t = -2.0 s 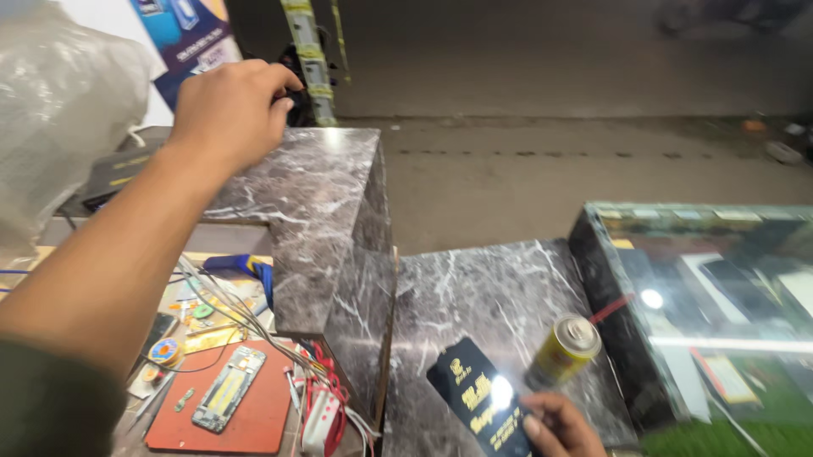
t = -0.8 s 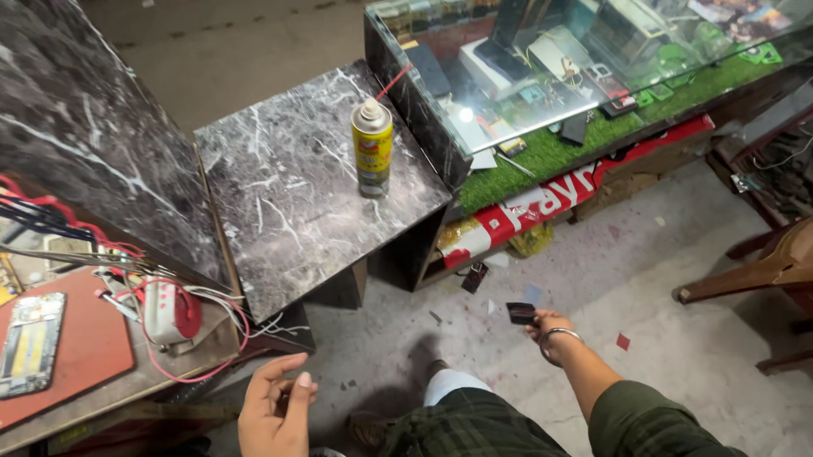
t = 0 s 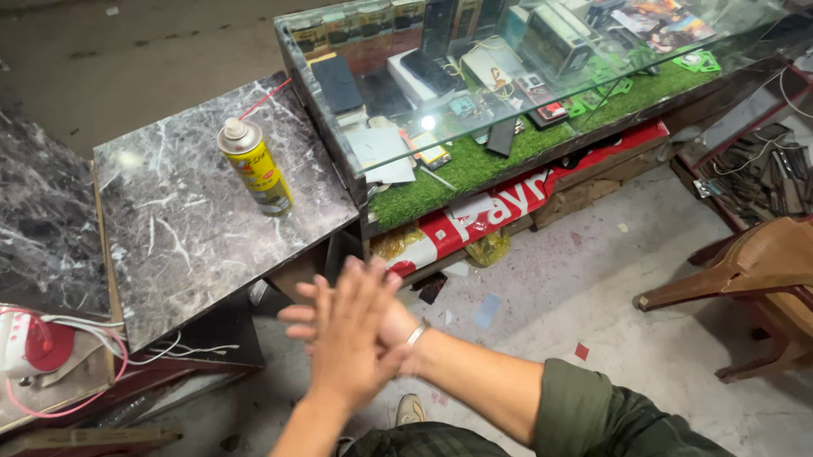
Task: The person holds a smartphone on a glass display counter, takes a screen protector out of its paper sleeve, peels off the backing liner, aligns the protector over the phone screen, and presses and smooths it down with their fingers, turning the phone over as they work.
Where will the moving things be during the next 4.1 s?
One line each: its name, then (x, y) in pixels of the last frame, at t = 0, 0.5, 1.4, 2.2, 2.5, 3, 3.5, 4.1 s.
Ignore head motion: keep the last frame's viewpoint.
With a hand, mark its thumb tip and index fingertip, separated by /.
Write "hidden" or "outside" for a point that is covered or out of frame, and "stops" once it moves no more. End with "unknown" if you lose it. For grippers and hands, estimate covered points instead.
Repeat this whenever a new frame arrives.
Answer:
pale grey sheet: (380, 155) (380, 155) (380, 155) (380, 155) (380, 155) (380, 155) (371, 153) (451, 265)
left hand: (411, 341)/(393, 277) (380, 229)/(411, 202) (494, 75)/(500, 67) (463, 103)/(449, 80) (432, 98)/(417, 82) (413, 169)/(404, 165) (405, 182)/(401, 166) (473, 237)/(441, 217)
right hand: (369, 262)/(320, 292) (410, 250)/(393, 208) (507, 73)/(521, 41) (540, 58)/(552, 30) (533, 68)/(540, 42) (519, 75)/(519, 47) (488, 80)/(485, 68) (495, 77)/(493, 66)

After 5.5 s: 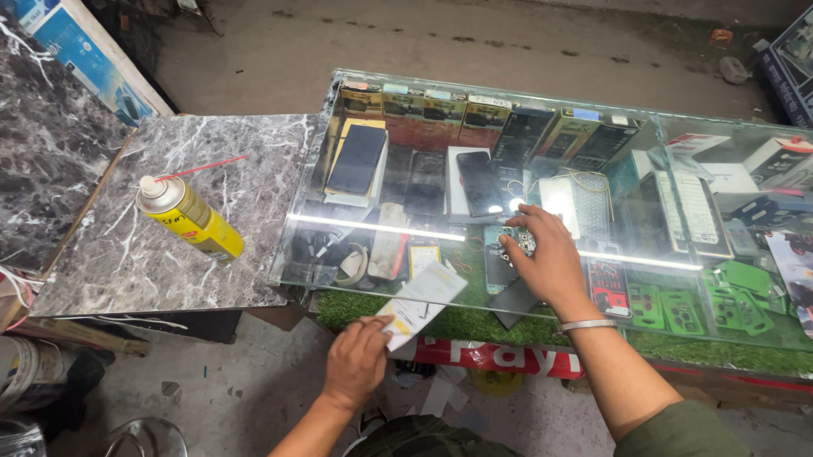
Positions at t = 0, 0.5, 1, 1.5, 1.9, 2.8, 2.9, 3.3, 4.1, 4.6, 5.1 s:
white paper sleeve with yellow print: (420, 305) (363, 246) (380, 241) (372, 249) stops
dark phone screen on yellow backing: (357, 159) (357, 159) (357, 159) (364, 147) (360, 143) (413, 170) (423, 174) (426, 169) (419, 176) stops
blue smartphone with black Crown screen protector: hidden hidden hidden hidden hidden (373, 153) (373, 153) (373, 153) (363, 151) (375, 191) (411, 365)
left hand: (382, 342)/(382, 335) (343, 283)/(347, 258) (367, 260)/(370, 226) (366, 191)/(377, 163) (369, 186)/(373, 169) (407, 204)/(417, 202) (419, 207)/(430, 200) (437, 224)/(446, 190) (369, 182)/(359, 168) (369, 213)/(366, 210) (405, 407)/(415, 358)
right hand: (504, 239)/(512, 225) (504, 240)/(512, 225) (504, 240)/(513, 227) (508, 241)/(517, 227) (514, 241)/(520, 225) (520, 238)/(526, 224) stops

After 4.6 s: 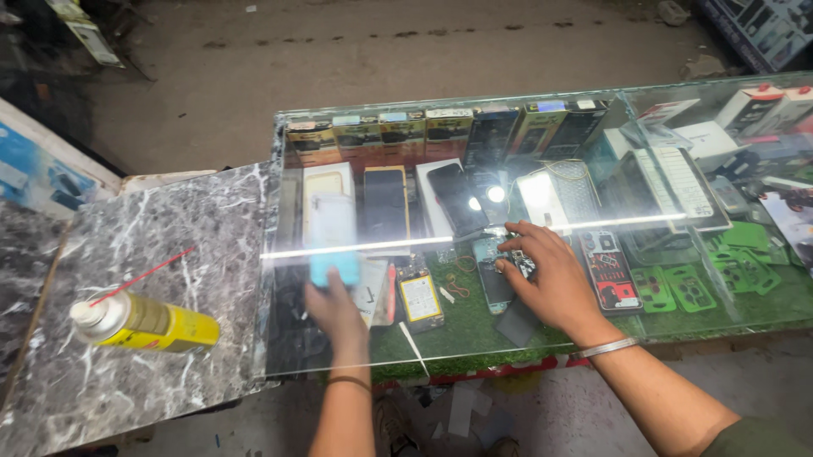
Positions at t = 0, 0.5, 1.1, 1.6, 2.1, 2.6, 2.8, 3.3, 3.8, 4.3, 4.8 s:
blue smartphone with black Crown screen protector: (333, 241) (412, 432) (421, 293) (439, 265) (435, 265) (434, 275) (439, 279) (425, 266) (428, 269) (427, 279) (410, 261)
thin yellow rubber bands: hidden outside (446, 411) (451, 363) (430, 341) (426, 369) (433, 370) (414, 340) (410, 371) hidden hidden
left hand: (332, 265)/(329, 260) outside/(415, 414) (392, 291)/(427, 263) (449, 288)/(436, 230) (410, 260)/(435, 236) (417, 260)/(449, 241) (423, 265)/(453, 241) (389, 249)/(439, 248) (394, 250)/(447, 261) (397, 278)/(443, 252) (365, 246)/(431, 239)
right hand: (502, 265)/(506, 250) (500, 267)/(502, 253) (497, 268)/(501, 250) (470, 257)/(474, 224) (459, 234)/(461, 218) (450, 230)/(463, 227) (443, 222)/(457, 218) (482, 242)/(482, 233) (435, 289)/(450, 290) (476, 193)/(491, 197) (450, 276)/(445, 270)

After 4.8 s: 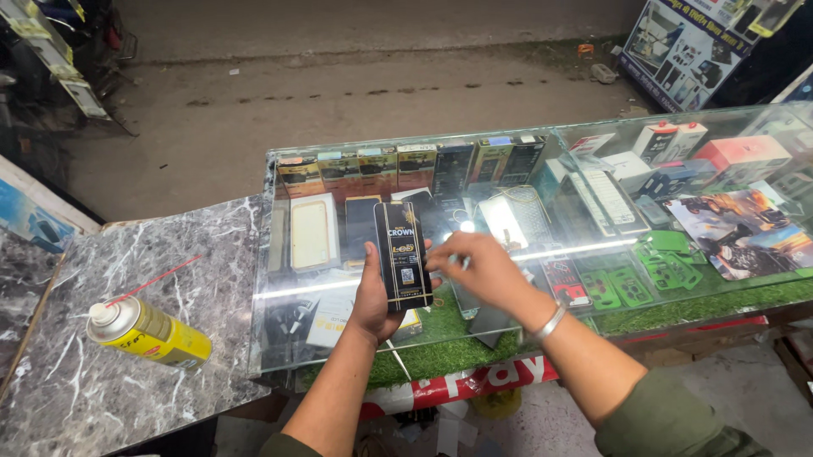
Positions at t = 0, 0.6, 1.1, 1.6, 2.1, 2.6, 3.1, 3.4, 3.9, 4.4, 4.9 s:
blue smartphone with black Crown screen protector: (403, 255) (398, 254) (399, 251) (380, 255) (389, 258) (383, 255) (377, 255) (391, 255) (397, 265) stops
left hand: (365, 244)/(419, 239) (381, 244)/(422, 243) (391, 251)/(416, 243) (356, 244)/(390, 232) (380, 248)/(392, 232) (365, 250)/(399, 238) (363, 250)/(383, 233) (374, 249)/(415, 247) (398, 256)/(403, 236) stops
right hand: (436, 264)/(431, 261) (410, 314)/(413, 305) (416, 326)/(415, 315) (407, 389)/(408, 376) (452, 254)/(453, 250) (394, 304)/(405, 310) (391, 309)/(402, 316) (391, 257)/(399, 266) (446, 230)/(452, 216) (447, 254)/(446, 253) (426, 298)/(438, 304)

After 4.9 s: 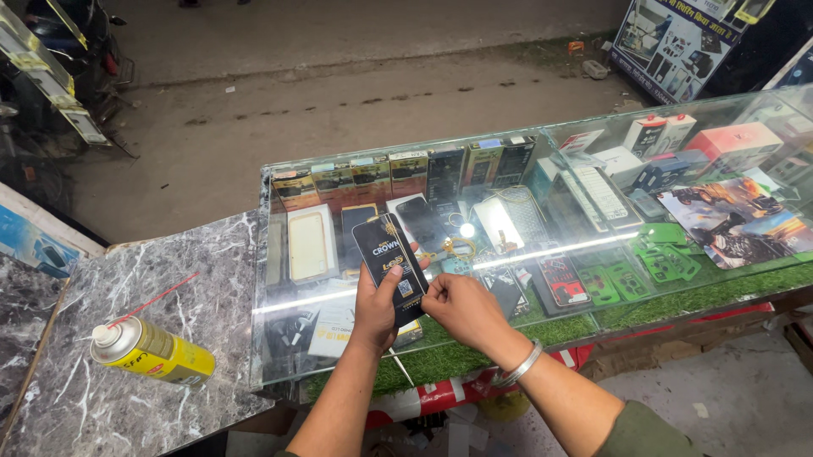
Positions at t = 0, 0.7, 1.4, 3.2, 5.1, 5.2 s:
blue smartphone with black Crown screen protector: (393, 269) (396, 274) (357, 275) (356, 289) stops
thin yellow rubber bands: (447, 246) (449, 248) hidden (476, 429) hidden hidden
left hand: (399, 264)/(395, 239) (396, 268)/(399, 245) (367, 257)/(365, 248) (333, 292)/(330, 290) unknown
right hand: (425, 302)/(437, 307) (462, 246)/(463, 233) (425, 263)/(425, 254) (461, 395)/(449, 388) (376, 387)/(379, 392) (385, 401)/(390, 406)

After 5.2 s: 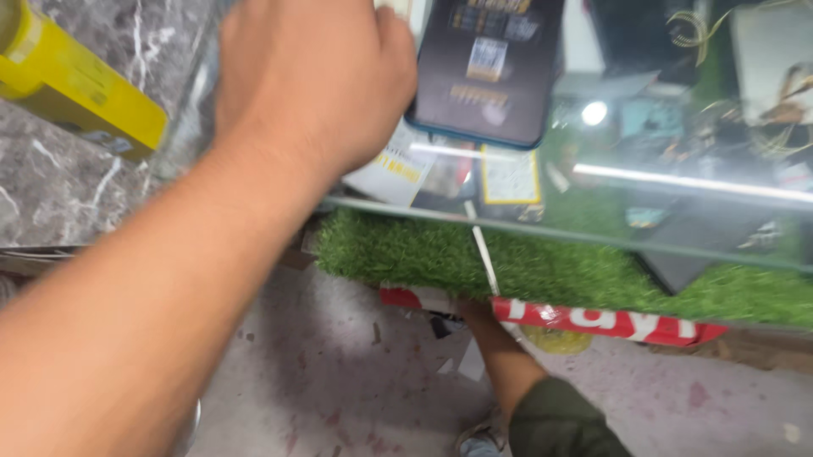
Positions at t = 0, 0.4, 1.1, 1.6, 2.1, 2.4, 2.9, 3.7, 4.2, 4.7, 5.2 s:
left hand: (385, 3)/outside (375, 1)/outside outside outside unknown
right hand: (434, 279)/(438, 287) (456, 427)/(456, 415) (656, 190)/(723, 72) outside unknown

